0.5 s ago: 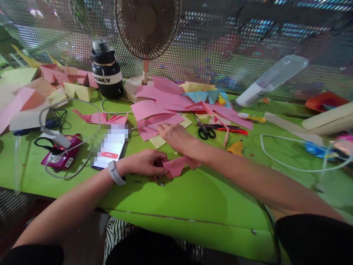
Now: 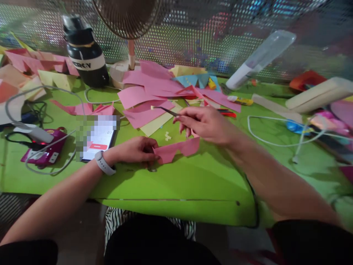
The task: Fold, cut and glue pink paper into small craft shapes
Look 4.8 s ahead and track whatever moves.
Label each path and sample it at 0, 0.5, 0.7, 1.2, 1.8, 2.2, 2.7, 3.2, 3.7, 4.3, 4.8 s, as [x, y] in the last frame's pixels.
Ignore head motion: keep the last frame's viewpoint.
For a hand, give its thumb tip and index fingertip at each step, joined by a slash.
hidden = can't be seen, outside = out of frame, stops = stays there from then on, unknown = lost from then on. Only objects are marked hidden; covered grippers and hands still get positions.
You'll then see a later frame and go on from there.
metal tweezers: [170, 112] [178, 154] stops
tiny yellow paper cutout: [152, 107] [161, 153] stops
right hand: [174, 121]/[173, 127] [185, 159]/[183, 162] [184, 160]/[183, 164] [185, 160]/[183, 164] [185, 161]/[183, 165] [185, 160]/[184, 164] [185, 158]/[186, 166] [187, 156]/[188, 163] [187, 158]/[185, 164] [185, 157]/[186, 164] [184, 156]/[184, 163]

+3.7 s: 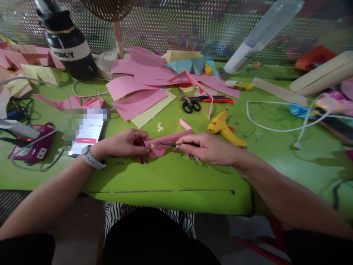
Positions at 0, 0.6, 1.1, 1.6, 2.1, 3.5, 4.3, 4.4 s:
metal tweezers: [170, 144] [169, 144] [169, 143] [168, 144] [168, 144] [174, 127] [183, 117] [188, 112]
left hand: [153, 153]/[150, 152] [154, 154]/[150, 152] [153, 153]/[150, 151] [155, 152]/[150, 152] [156, 149]/[149, 152] [154, 145]/[148, 153] [147, 138]/[145, 145] [144, 132]/[144, 137]
right hand: [176, 148]/[176, 154] [174, 147]/[176, 155] [173, 146]/[174, 153] [172, 146]/[172, 152] [173, 147]/[168, 149] [181, 135]/[176, 138] [189, 125]/[183, 127] [192, 120]/[186, 121]

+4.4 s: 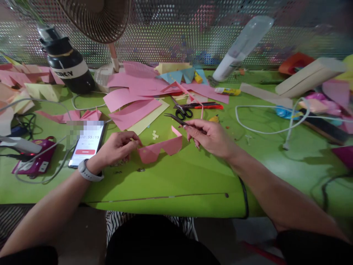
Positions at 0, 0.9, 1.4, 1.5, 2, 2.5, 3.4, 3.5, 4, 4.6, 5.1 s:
pink paper glasses: [161, 148] [157, 136] [158, 139] [157, 139] [158, 141] [159, 142] [160, 142] [160, 142] [160, 143] [159, 143] [161, 148]
yellow hot glue gun: [215, 120] [215, 120] [214, 133] [218, 132] [243, 126] [172, 167] [171, 168] [171, 168] [171, 169] [180, 164] [220, 130]
tiny yellow paper cutout: hidden hidden [142, 142] [141, 143] [141, 145] [143, 148] [143, 147] [143, 147] [143, 148] [143, 148] [144, 151]
left hand: [140, 143]/[140, 147] [142, 152]/[142, 146] [145, 156]/[143, 149] [144, 156]/[144, 148] [145, 157]/[144, 149] [147, 159]/[143, 153] [146, 158]/[143, 154] [147, 159]/[143, 154] [148, 159]/[143, 154] [145, 159]/[143, 153] [142, 162]/[143, 158]
right hand: [183, 130]/[178, 130] [226, 109]/[221, 99] [218, 142]/[219, 135] [222, 138]/[224, 130] [219, 131]/[224, 130] [166, 173]/[177, 175] [166, 173]/[176, 175] [165, 174]/[176, 175] [167, 174]/[177, 175] [174, 169]/[184, 169] [213, 138]/[229, 136]

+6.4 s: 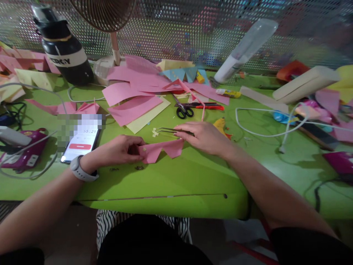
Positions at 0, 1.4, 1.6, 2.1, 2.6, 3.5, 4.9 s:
metal tweezers: [173, 131] [174, 131] [174, 132] [174, 133] [174, 127] [165, 152] [166, 151]
tiny yellow paper cutout: hidden [157, 134] [157, 134] [156, 135] [158, 126] [148, 155] [147, 154]
right hand: [176, 134]/[171, 133] [176, 135]/[174, 135] [175, 135]/[174, 136] [175, 135]/[177, 138] [179, 130]/[182, 134] [170, 154]/[171, 157] [170, 154]/[172, 156]

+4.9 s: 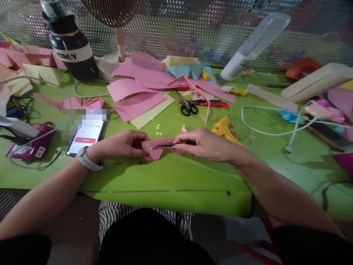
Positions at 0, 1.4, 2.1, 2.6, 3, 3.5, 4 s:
metal tweezers: [169, 145] [168, 147] [168, 147] [168, 146] [168, 146] [177, 128] [177, 121]
right hand: [174, 149]/[175, 152] [173, 151]/[173, 152] [173, 150]/[172, 151] [174, 150]/[172, 150] [174, 150]/[171, 150] [181, 134]/[178, 135] [201, 106]/[192, 103]

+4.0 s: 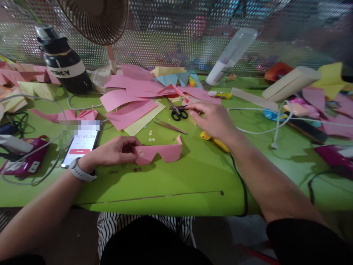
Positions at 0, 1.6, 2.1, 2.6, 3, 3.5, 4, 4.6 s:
pink paper glasses: [158, 151] [158, 148] [155, 143] [153, 140] stops
yellow hot glue gun: [212, 139] [214, 134] [233, 117] [168, 155] [164, 157] [164, 158] stops
left hand: [138, 160]/[141, 154] [135, 159]/[142, 147] [136, 156]/[137, 148] stops
right hand: [189, 113]/[181, 110] [216, 143]/[219, 138] [226, 128]/[228, 121] [166, 169]/[170, 165] [161, 168]/[168, 165] [160, 168]/[168, 166] [160, 170]/[170, 167] [164, 170]/[171, 166]

